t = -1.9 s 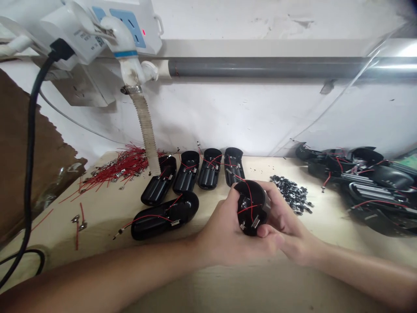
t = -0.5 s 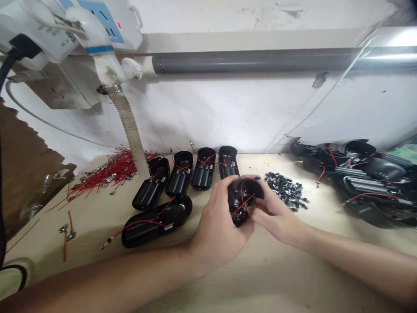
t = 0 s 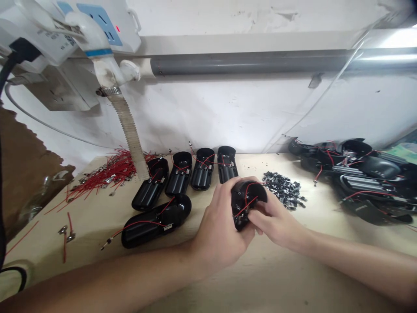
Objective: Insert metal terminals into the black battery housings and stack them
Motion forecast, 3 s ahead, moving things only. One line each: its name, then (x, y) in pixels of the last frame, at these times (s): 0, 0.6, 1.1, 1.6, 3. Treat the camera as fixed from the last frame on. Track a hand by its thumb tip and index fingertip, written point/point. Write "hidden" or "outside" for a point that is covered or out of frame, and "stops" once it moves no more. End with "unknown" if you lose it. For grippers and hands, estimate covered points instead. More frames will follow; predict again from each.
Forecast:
black battery housing with red wires: (247, 203) (242, 199) (243, 199) (243, 198) (207, 224)
left hand: (253, 222)/(250, 179) (252, 215)/(238, 179) (252, 214)/(240, 179) (251, 214)/(242, 181) (292, 306)/(274, 284)
right hand: (249, 214)/(243, 201) (245, 211)/(239, 190) (245, 211)/(241, 192) (245, 209)/(241, 192) (226, 226)/(236, 219)

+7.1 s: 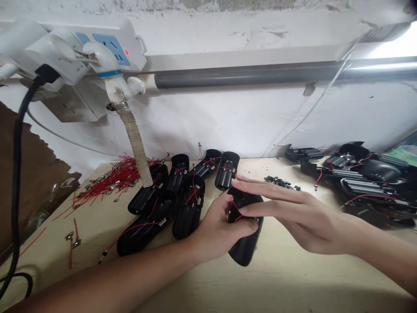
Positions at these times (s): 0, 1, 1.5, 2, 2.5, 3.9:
black battery housing with red wires: (246, 224) (238, 216) (232, 210) (230, 209) (230, 208) (236, 213)
small black terminal piece: hidden hidden (253, 180) (243, 200) (241, 198) hidden
left hand: (263, 225)/(246, 215) (248, 212)/(241, 203) (239, 201)/(232, 193) (238, 198)/(229, 188) (234, 196)/(227, 189) (251, 219)/(242, 189)
right hand: (278, 207)/(240, 212) (267, 179)/(264, 184) (256, 181)/(257, 186) (242, 206)/(242, 203) (242, 206)/(243, 199) (248, 214)/(236, 176)

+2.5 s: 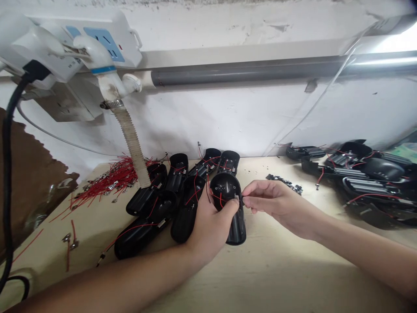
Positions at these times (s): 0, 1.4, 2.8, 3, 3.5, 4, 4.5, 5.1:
black battery housing with red wires: (230, 208) (236, 214) (240, 211) (240, 212) (241, 215) (242, 212) (244, 212) (237, 208)
left hand: (235, 196)/(227, 189) (252, 220)/(242, 189) (265, 234)/(253, 197) (263, 234)/(252, 199) (271, 242)/(255, 197) (282, 236)/(262, 197) (280, 233)/(260, 200) (245, 202)/(238, 179)
right hand: (242, 206)/(243, 199) (248, 215)/(236, 175) (249, 226)/(235, 182) (249, 225)/(234, 181) (251, 226)/(235, 178) (248, 227)/(237, 183) (250, 225)/(241, 183) (250, 208)/(239, 175)

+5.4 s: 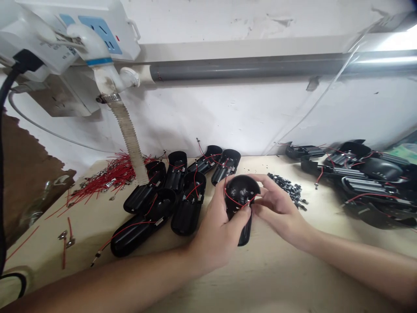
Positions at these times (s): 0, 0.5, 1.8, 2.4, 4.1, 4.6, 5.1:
black battery housing with red wires: (240, 206) (249, 205) (207, 226) (185, 217) stops
black battery housing with red wires: hidden hidden hidden hidden (282, 169) (238, 206) (240, 222)
left hand: (247, 205)/(241, 179) (253, 217)/(246, 180) (281, 297)/(271, 288) (263, 246)/(259, 246) (264, 233)/(240, 185) (243, 208)/(230, 176) (256, 215)/(236, 199)
right hand: (247, 207)/(242, 182) (253, 214)/(252, 188) (228, 225)/(228, 200) (294, 165)/(298, 164) (310, 145)/(305, 141) (299, 180)/(294, 172) (264, 199)/(243, 181)

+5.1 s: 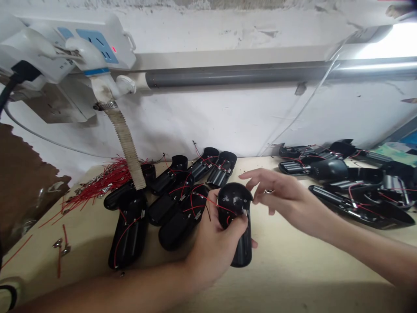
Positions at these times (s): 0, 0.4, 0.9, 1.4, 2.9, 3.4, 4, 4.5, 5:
black battery housing with red wires: (237, 223) (235, 227) (234, 225) (234, 226) (230, 217) (228, 217) stops
small black terminal piece: hidden hidden hidden (258, 189) (242, 201) (240, 199) (238, 202) stops
left hand: (252, 215)/(233, 201) (251, 224)/(233, 207) (249, 220)/(232, 205) (250, 219)/(232, 206) (237, 205)/(226, 197) (232, 204)/(225, 197) (231, 202)/(222, 197) stops
right hand: (259, 200)/(239, 182) (273, 174)/(265, 174) (262, 186)/(262, 190) (262, 185)/(261, 190) (239, 201)/(236, 201) (241, 202)/(238, 197) (241, 205)/(240, 202) stops

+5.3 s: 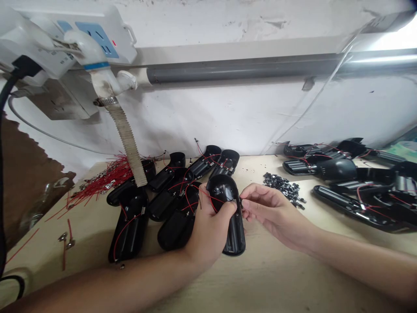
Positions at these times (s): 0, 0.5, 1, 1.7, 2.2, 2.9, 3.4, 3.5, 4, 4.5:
black battery housing with red wires: (227, 214) (228, 214) (229, 214) (230, 214) (231, 213) (229, 216) (229, 217) (229, 217) (232, 217) (235, 220)
small black terminal piece: (240, 201) (240, 202) (240, 203) (239, 205) (241, 202) (242, 210) (242, 209) (242, 209) hidden hidden
left hand: (235, 201)/(222, 193) (234, 201)/(222, 193) (231, 202)/(223, 190) (231, 202)/(221, 188) (232, 202)/(221, 187) (235, 204)/(227, 192) (234, 204)/(228, 194) (236, 204)/(229, 195) (247, 216)/(239, 193) (253, 224)/(244, 193)
right hand: (242, 203)/(241, 203) (242, 205)/(244, 205) (243, 206)/(243, 206) (241, 205)/(240, 206) (242, 204)/(240, 205) (244, 208)/(248, 210) (243, 208)/(248, 210) (244, 208)/(249, 210) (246, 210)/(237, 188) (248, 219)/(233, 186)

